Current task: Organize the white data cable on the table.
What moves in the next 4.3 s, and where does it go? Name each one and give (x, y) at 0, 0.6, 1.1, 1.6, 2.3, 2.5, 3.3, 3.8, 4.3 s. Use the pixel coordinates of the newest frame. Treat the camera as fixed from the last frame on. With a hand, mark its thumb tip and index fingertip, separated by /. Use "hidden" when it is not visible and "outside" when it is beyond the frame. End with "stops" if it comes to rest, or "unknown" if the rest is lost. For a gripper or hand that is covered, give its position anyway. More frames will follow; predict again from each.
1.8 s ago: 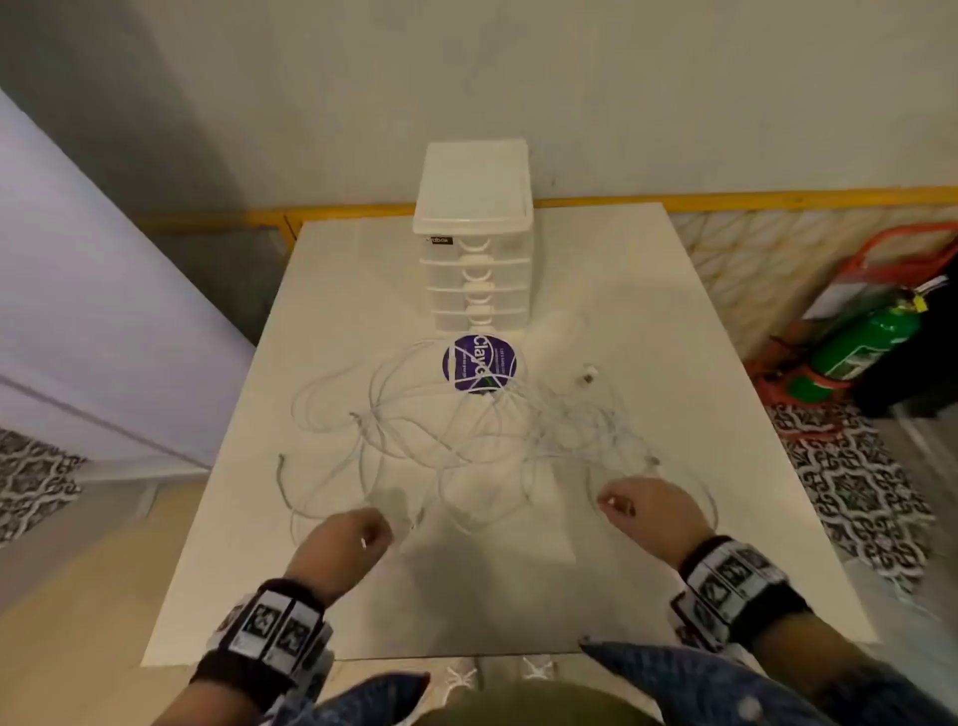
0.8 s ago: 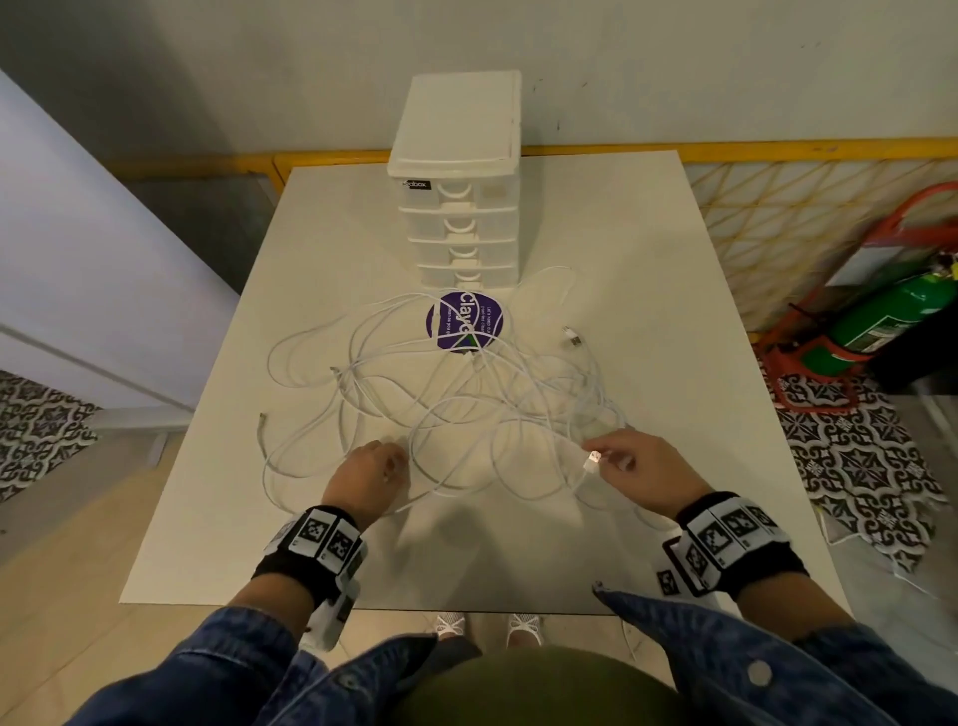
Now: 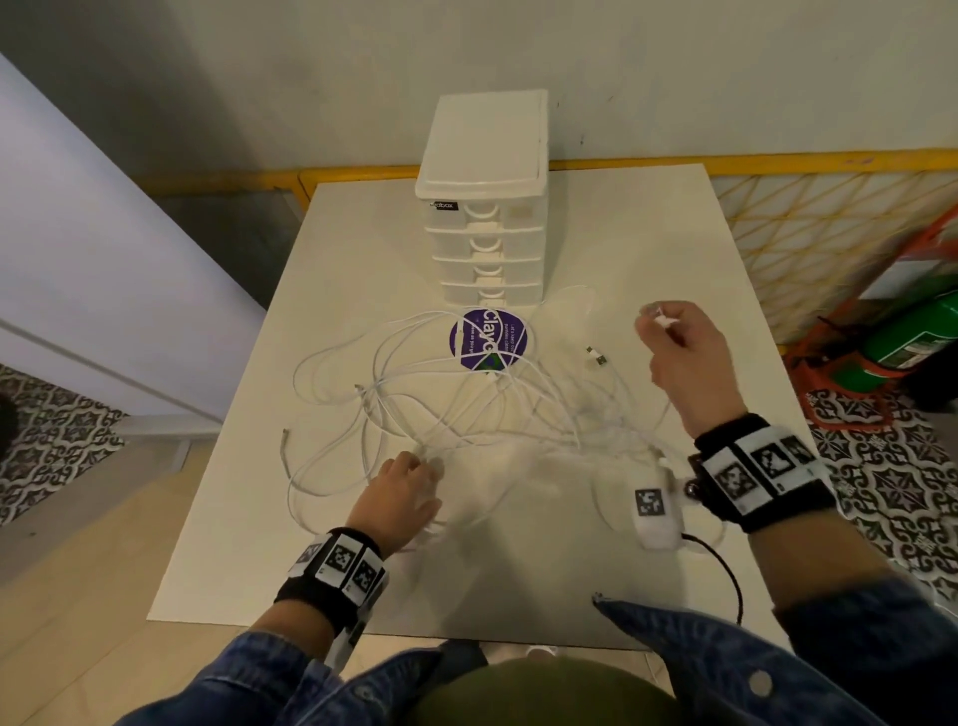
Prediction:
bunch of white data cables: (472, 416) (463, 416) (453, 423) (442, 425) (481, 427) (479, 423) (458, 412) (462, 408) (473, 417)
left hand: (438, 501)/(439, 472) (340, 401)/(339, 404) (299, 446)/(286, 446) (479, 396)/(483, 358) (329, 304)/(320, 297) (324, 307)/(316, 310) (324, 381)/(306, 384) (305, 440)/(302, 443) (414, 335)/(406, 334)
right hand: (643, 321)/(641, 316) (580, 376)/(589, 370) (572, 356)/(583, 360) (462, 385)/(464, 365) (669, 453)/(673, 454) (649, 459)/(680, 460) (588, 355)/(610, 329) (653, 321)/(661, 299) (594, 353)/(594, 318)

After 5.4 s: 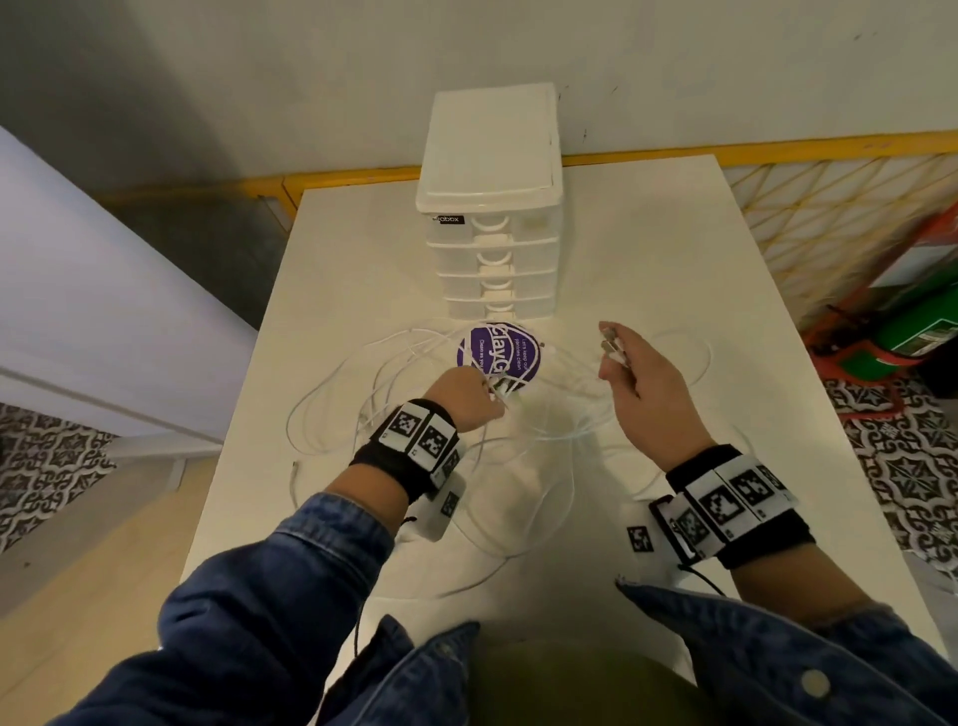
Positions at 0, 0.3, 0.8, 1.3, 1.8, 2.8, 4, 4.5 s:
bunch of white data cables: (501, 442) (498, 441) (523, 446) (484, 444) (455, 399) (427, 425) (452, 362) (453, 382)
left hand: (496, 404)/(480, 407) (480, 367)/(466, 390) (462, 337)/(481, 317) (479, 294)/(489, 311) (436, 243)/(461, 283) (435, 326)/(453, 348) (325, 172)/(341, 175) (441, 272)/(445, 290)
right hand: (610, 356)/(602, 320) (590, 344)/(588, 317) (613, 336)/(604, 330) (506, 339)/(487, 317) (457, 332)/(459, 298) (443, 328)/(437, 341) (466, 390)/(460, 380) (459, 389)/(457, 389)

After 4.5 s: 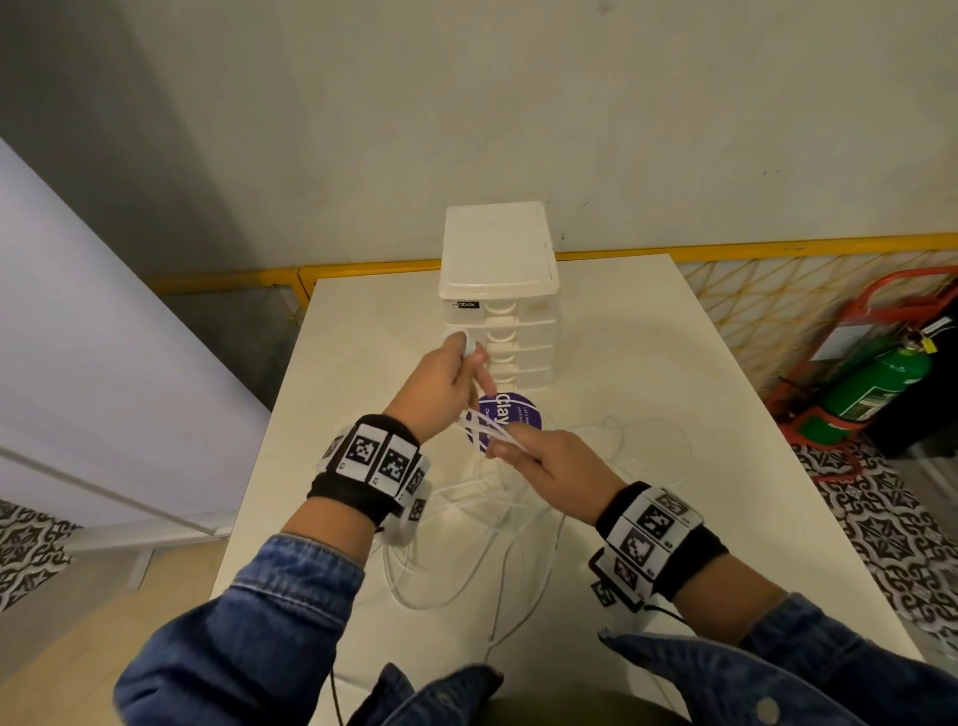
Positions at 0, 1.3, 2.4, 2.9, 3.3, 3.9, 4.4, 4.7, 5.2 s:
bunch of white data cables: (486, 442) (483, 431) (521, 357) (547, 379) (492, 337) (443, 365) (510, 410) (511, 413) (508, 423)
left hand: (476, 352)/(477, 367) (387, 284)/(406, 273) (470, 258)/(480, 310) (542, 327)/(529, 376) (446, 268)/(484, 319) (409, 294)/(432, 291) (516, 357)/(522, 413) (512, 357)/(513, 416) (515, 360)/(511, 412)
right hand: (497, 444)/(488, 448) (517, 463)/(511, 459) (558, 471)/(568, 470) (518, 391)/(542, 317) (531, 394)/(528, 405) (499, 447)/(479, 454) (521, 372)/(503, 354) (518, 371)/(496, 382) (521, 373)/(517, 392)

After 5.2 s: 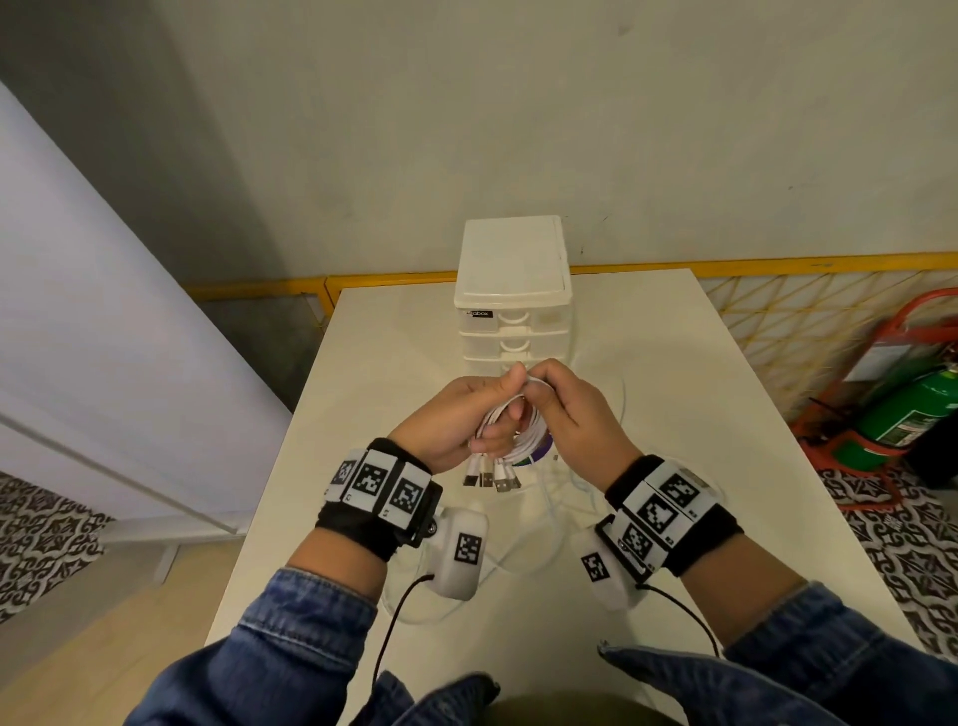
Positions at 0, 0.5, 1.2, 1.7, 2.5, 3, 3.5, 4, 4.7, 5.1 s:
bunch of white data cables: (512, 427) (488, 381) (480, 357) (414, 348) (506, 385) (447, 357) (466, 356) (518, 440) (477, 391) (461, 402)
left hand: (519, 365)/(514, 416) (456, 319)/(487, 365) (431, 300)/(470, 338) (353, 297)/(389, 329) (493, 318)/(500, 370) (398, 303)/(435, 308) (496, 347)/(496, 349) (549, 399)/(517, 442) (476, 363)/(460, 392) (453, 375)/(430, 404)
right hand: (527, 378)/(523, 398) (541, 394)/(525, 405) (511, 460)/(505, 448) (589, 431)/(574, 431) (505, 410)/(505, 394) (518, 456)/(512, 473) (477, 460)/(484, 476) (515, 435)/(535, 415) (575, 416)/(564, 399) (627, 387)/(618, 388)

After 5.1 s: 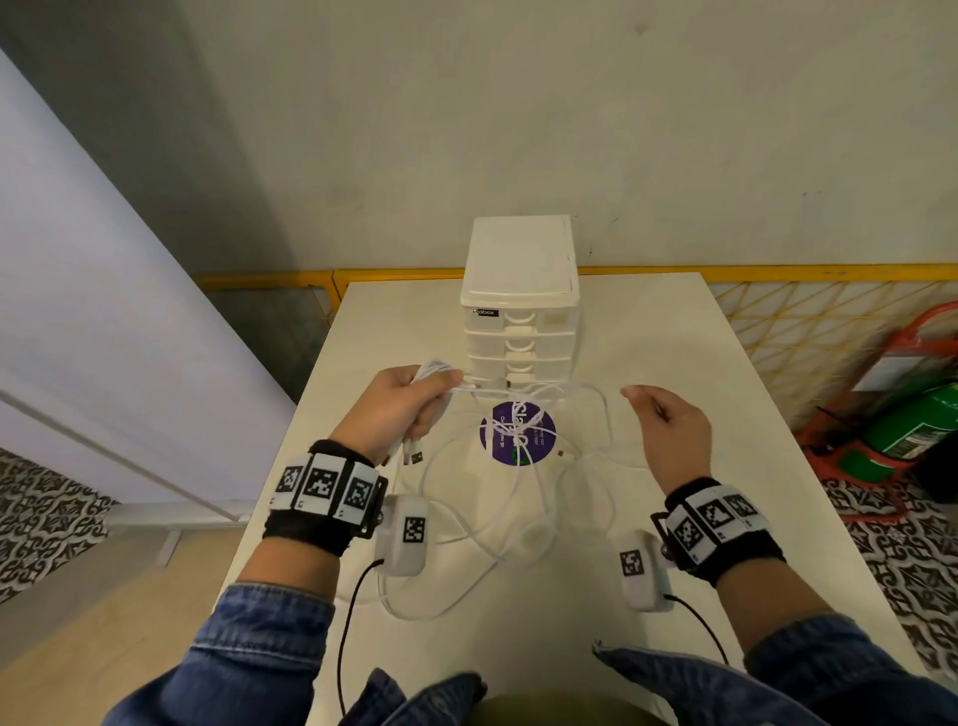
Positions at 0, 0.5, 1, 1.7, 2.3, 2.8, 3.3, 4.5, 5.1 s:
bunch of white data cables: (464, 401) (480, 399) (460, 398) (482, 387) (523, 420) (497, 399) (444, 368) (505, 442) (501, 449)
left hand: (457, 374)/(433, 402) (477, 360)/(453, 394) (457, 356)/(439, 389) (492, 353)/(470, 384) (526, 401)/(507, 443) (489, 350)/(476, 386) (403, 311)/(421, 343) (521, 405)/(512, 443) (552, 425)/(561, 436)
right hand: (632, 392)/(622, 392) (534, 410)/(519, 393) (568, 448)/(563, 448) (516, 441)/(509, 457) (591, 358)/(574, 352) (543, 438)/(536, 427) (527, 460)/(510, 439) (514, 406)/(518, 403) (517, 385)/(517, 409)

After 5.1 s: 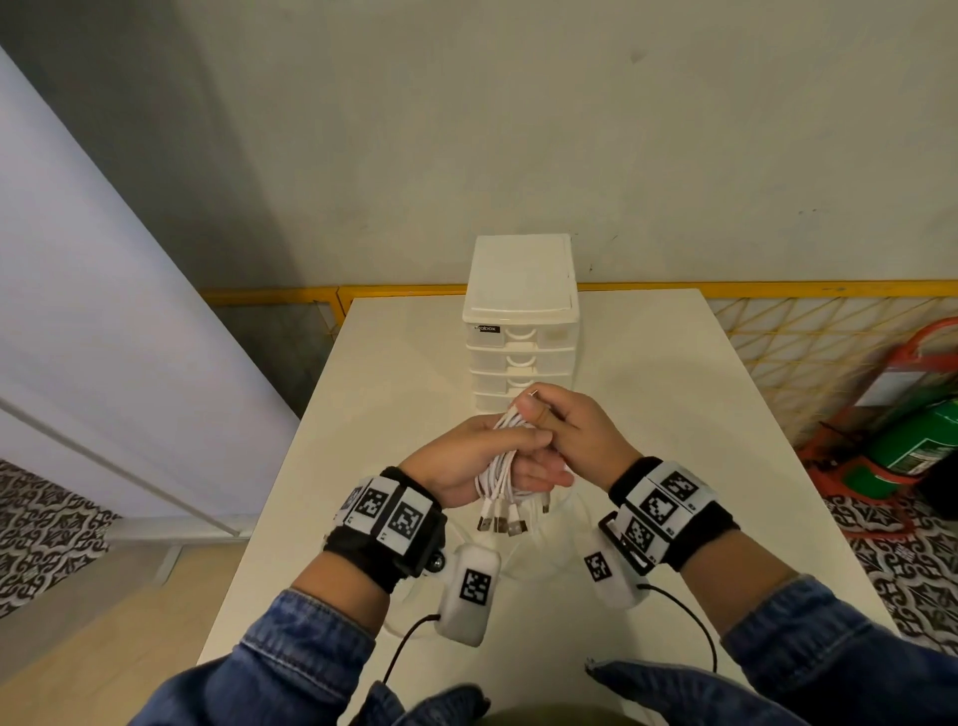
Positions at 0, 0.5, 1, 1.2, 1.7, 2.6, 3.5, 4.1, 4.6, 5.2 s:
bunch of white data cables: (501, 464) (510, 469) (490, 406) (440, 364) (465, 391) (472, 381) (463, 405) (503, 377) (463, 341) (510, 422)
left hand: (552, 441)/(561, 452) (558, 442)/(587, 469) (515, 380)/(550, 353) (442, 312)/(468, 289) (489, 364)/(492, 398) (459, 312)/(487, 341) (487, 367)/(483, 396) (512, 320)/(515, 344) (508, 344)/(508, 315) (553, 436)/(540, 464)
right hand: (518, 401)/(518, 425) (505, 405)/(511, 423) (534, 446)/(534, 458) (540, 467)/(540, 476) (497, 434)/(479, 429) (508, 439)/(506, 456) (520, 432)/(491, 419) (534, 419)/(520, 395) (493, 462)/(470, 443) (535, 382)/(529, 380)

